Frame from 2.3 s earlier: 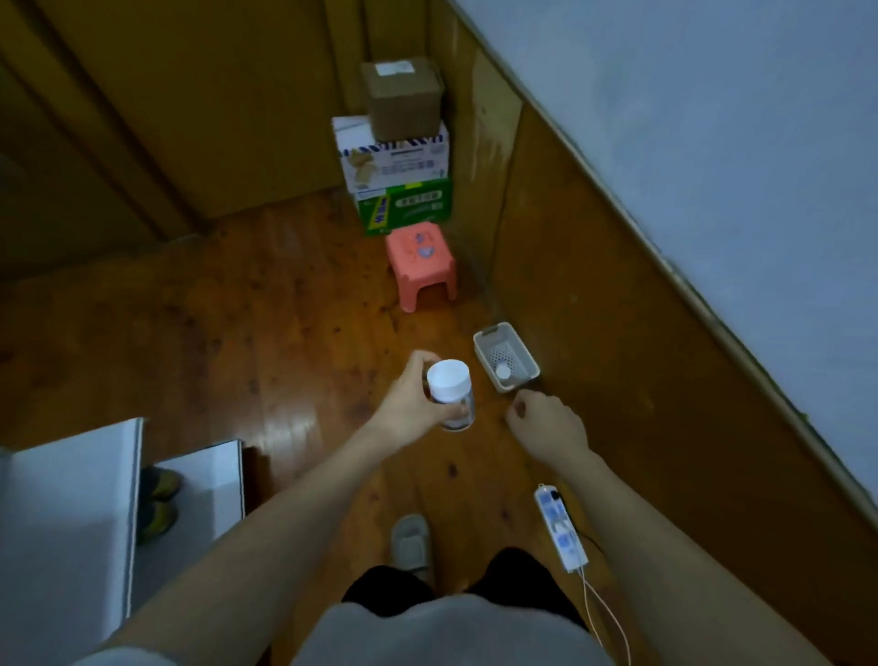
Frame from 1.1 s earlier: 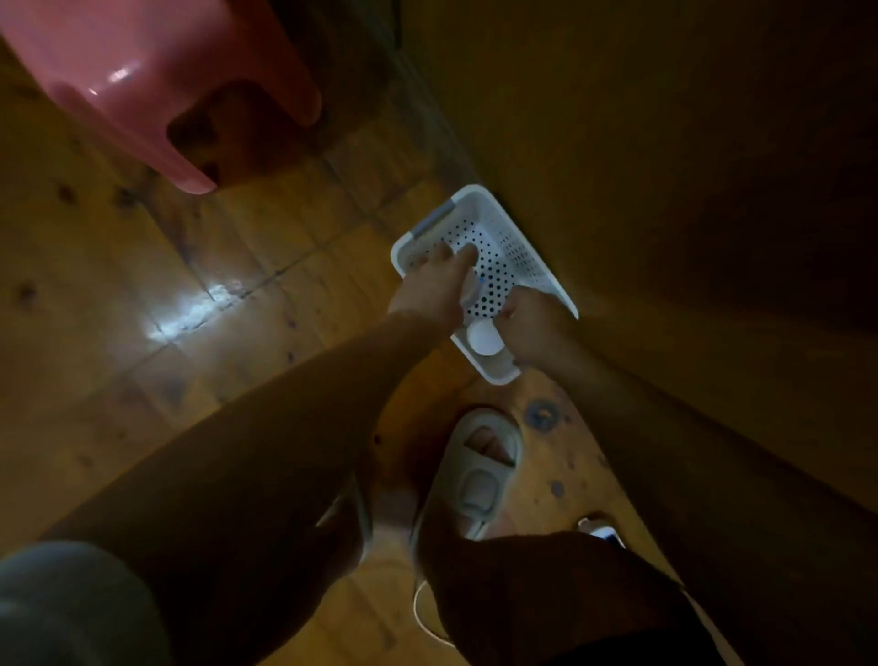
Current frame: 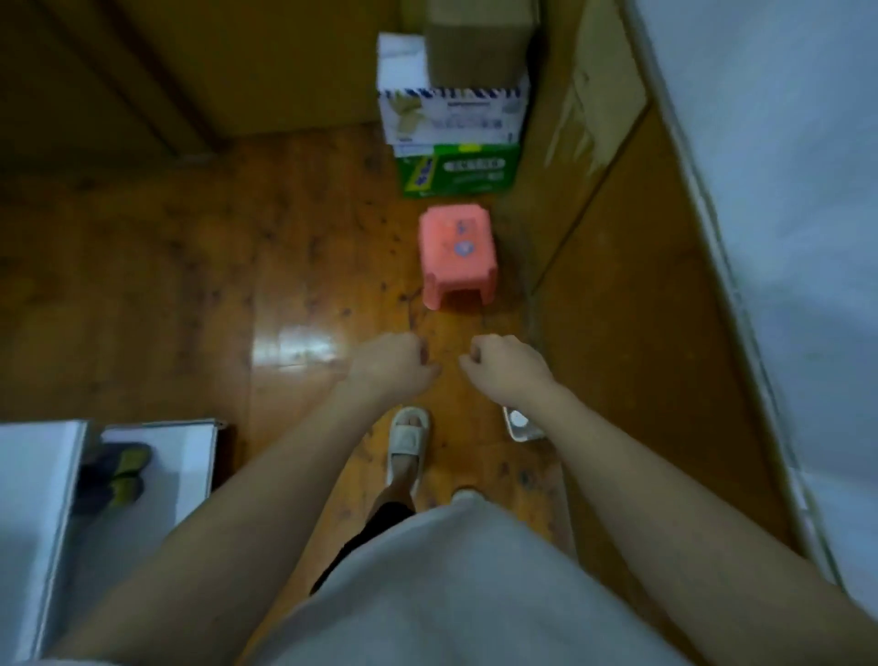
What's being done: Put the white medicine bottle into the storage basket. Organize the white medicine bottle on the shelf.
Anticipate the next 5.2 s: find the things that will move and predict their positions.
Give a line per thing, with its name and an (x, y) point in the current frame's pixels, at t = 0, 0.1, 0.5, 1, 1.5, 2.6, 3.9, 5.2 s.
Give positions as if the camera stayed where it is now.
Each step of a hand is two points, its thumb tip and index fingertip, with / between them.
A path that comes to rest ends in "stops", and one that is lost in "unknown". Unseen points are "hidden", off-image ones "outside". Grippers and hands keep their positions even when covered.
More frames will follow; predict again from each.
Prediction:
left hand: (439, 363)/(422, 362) (399, 386)/(383, 389) (29, 639)/(26, 652) unknown
right hand: (460, 353)/(476, 370) (422, 371)/(440, 386) (85, 597)/(139, 591) unknown

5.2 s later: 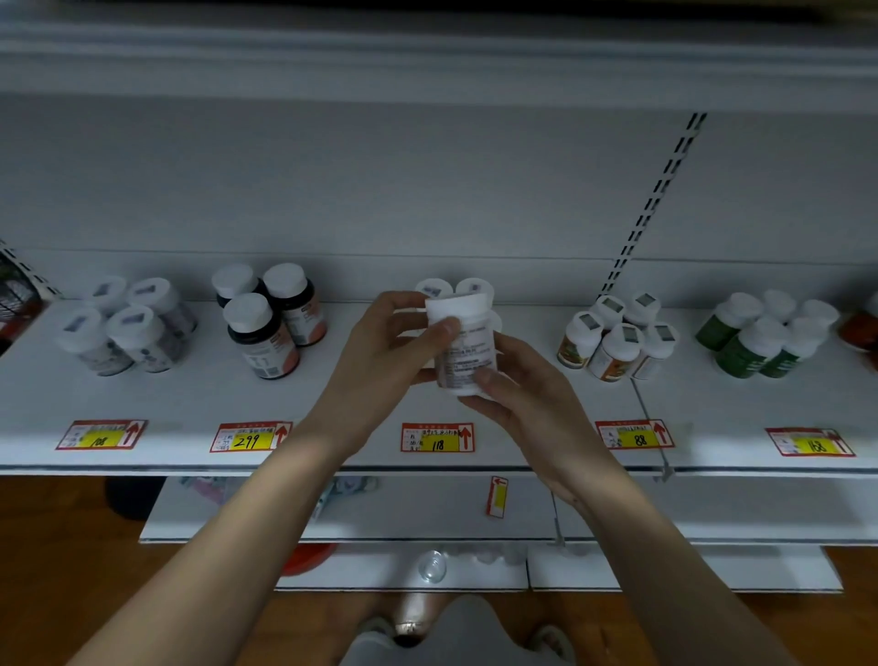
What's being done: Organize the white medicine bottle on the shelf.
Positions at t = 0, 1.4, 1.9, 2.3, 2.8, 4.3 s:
white medicine bottle with cap sticker: (462, 343) (468, 347) (471, 363) (477, 353) (483, 335) (451, 306)
left hand: (451, 322)/(439, 302) (442, 326)/(443, 311) (464, 345)/(463, 322) (476, 365)/(471, 303) (464, 388)/(479, 295) (446, 338)/(442, 257)
right hand: (477, 372)/(468, 337) (493, 377)/(485, 345) (476, 402)/(488, 355) (485, 385)/(492, 335) (485, 384)/(507, 308) (463, 333)/(466, 282)

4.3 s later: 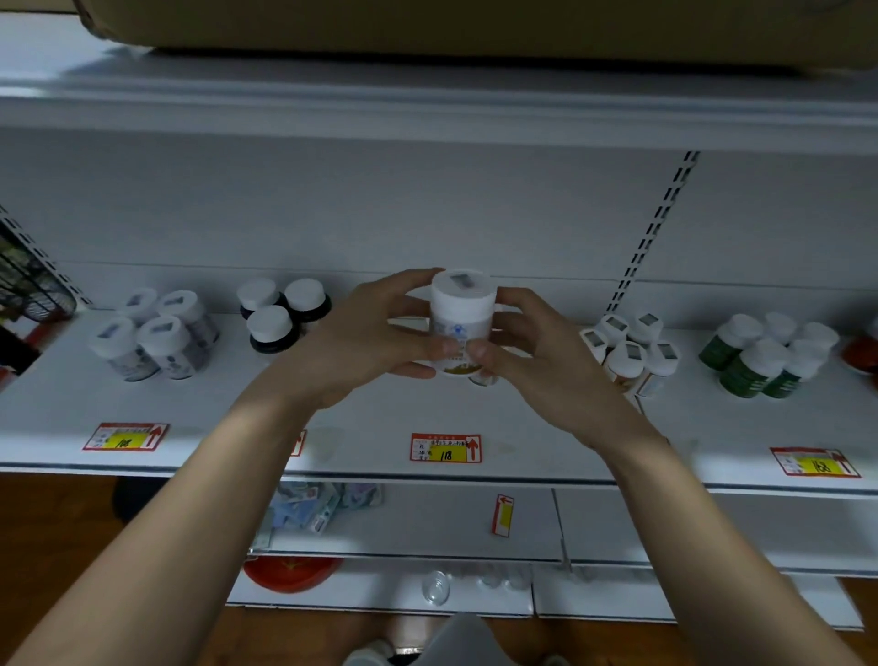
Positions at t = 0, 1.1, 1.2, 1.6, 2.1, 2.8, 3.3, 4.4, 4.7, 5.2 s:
white medicine bottle with cap sticker: (462, 319) (453, 342) (456, 338) (457, 351) stops
white medicine bottle with cap sticker: (449, 307) (449, 307) (449, 307) (449, 307) (455, 295) (429, 282) (476, 361) (485, 328) (494, 326) (501, 333)
left hand: (458, 346)/(455, 273) (452, 379)/(437, 342) (453, 375)/(439, 338) (434, 314)/(415, 304) (460, 312)/(450, 307) (415, 255)/(401, 268) (468, 319)/(453, 343) (480, 337)/(466, 313) (473, 336)/(456, 312) (471, 330)/(466, 308)
right hand: (473, 343)/(477, 297) (510, 406)/(521, 376) (510, 407)/(522, 377) (511, 405)/(522, 376) (512, 405)/(521, 375) (521, 376)/(516, 359) (479, 391)/(478, 354) (481, 378)/(494, 341) (497, 376)/(486, 348) (498, 378)/(490, 347)

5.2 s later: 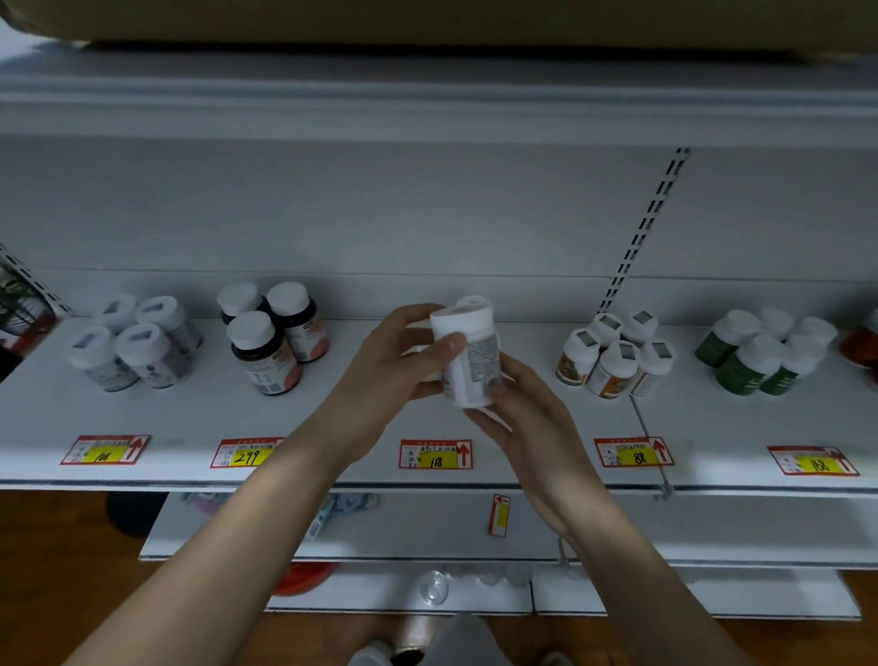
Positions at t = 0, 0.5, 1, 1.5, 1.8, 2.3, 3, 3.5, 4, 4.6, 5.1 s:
white medicine bottle with cap sticker: (468, 357) (463, 363) (470, 372) (469, 368) (492, 355) (487, 331) (481, 324) (468, 294) (432, 287) (412, 302) (435, 313)
left hand: (455, 337)/(450, 313) (461, 343)/(461, 331) (452, 342)/(457, 338) (476, 379)/(467, 328) (492, 415)/(480, 315) (480, 378)/(480, 263) (468, 263)/(478, 304) (463, 299)/(457, 234) (436, 306)/(423, 247) (426, 313)/(411, 281) (413, 339)/(432, 305)
right hand: (484, 386)/(476, 352) (473, 404)/(482, 359) (485, 398)/(489, 360) (471, 414)/(484, 348) (479, 402)/(515, 332) (492, 389)/(512, 306) (517, 263)/(487, 302) (477, 326)/(503, 237) (485, 339)/(489, 300) (511, 399)/(509, 380) (510, 401)/(507, 376)

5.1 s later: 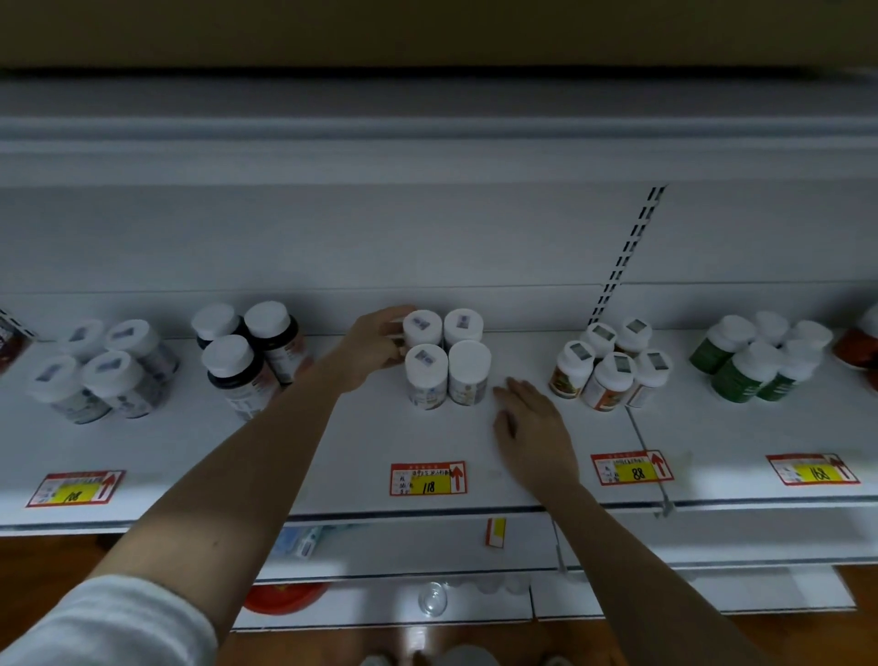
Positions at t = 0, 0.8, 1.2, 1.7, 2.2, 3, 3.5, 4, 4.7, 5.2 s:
white medicine bottle with cap sticker: (464, 325) (476, 321) (475, 313) (481, 325) (486, 402) (447, 424) (447, 413) (453, 400) (445, 392) (454, 401)
left hand: (401, 356)/(419, 320) (486, 335)/(478, 311) (481, 318)/(476, 300) (483, 279)/(485, 266) (477, 313)/(466, 306) (460, 374)/(443, 339) (448, 365)/(426, 340) (445, 358)/(430, 319) (444, 349)/(433, 309) (441, 346)/(448, 333)
right hand: (504, 417)/(500, 391) (506, 416)/(501, 391) (505, 416)/(501, 390) (518, 396)/(506, 379) (510, 397)/(479, 370) (446, 430)/(467, 377) (477, 408)/(467, 369) (487, 388)/(467, 360) (469, 393)/(476, 356) (479, 405)/(480, 367)

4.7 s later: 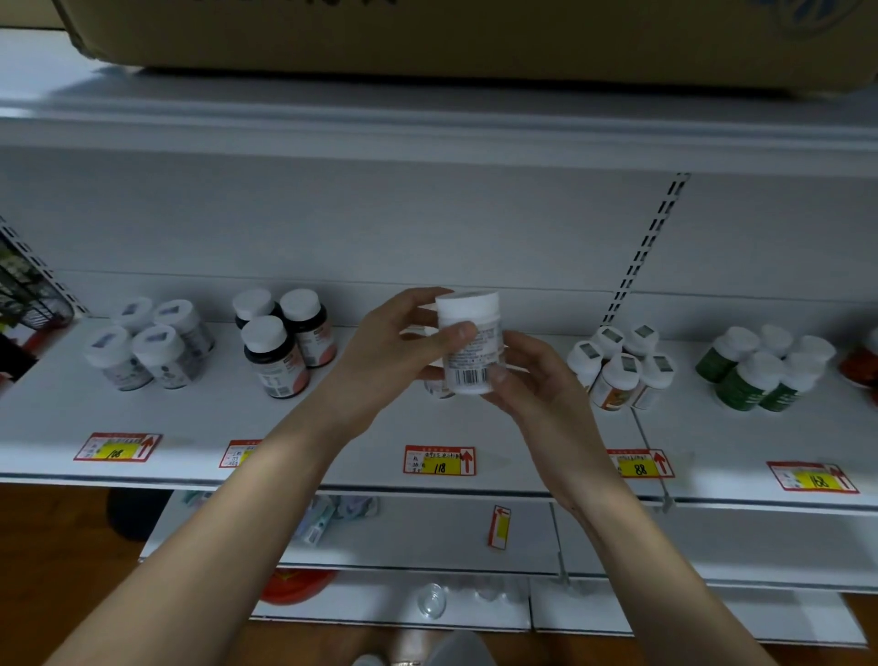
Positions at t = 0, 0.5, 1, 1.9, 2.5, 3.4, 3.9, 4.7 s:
white medicine bottle with cap sticker: (471, 343) (477, 351) (471, 359) (489, 341) (491, 376) (479, 354) (474, 322) (493, 307)
left hand: (466, 326)/(457, 294) (463, 324)/(468, 315) (473, 335)/(469, 322) (473, 389)/(485, 305) (478, 331)/(474, 363) (476, 383)/(480, 313) (487, 325)/(477, 290) (495, 327)/(495, 294)
right hand: (486, 368)/(493, 338) (494, 379)/(496, 349) (476, 394)/(493, 353) (483, 395)/(503, 329) (518, 327)/(482, 367) (488, 388)/(497, 338) (516, 369)/(509, 354) (519, 410)/(521, 383)

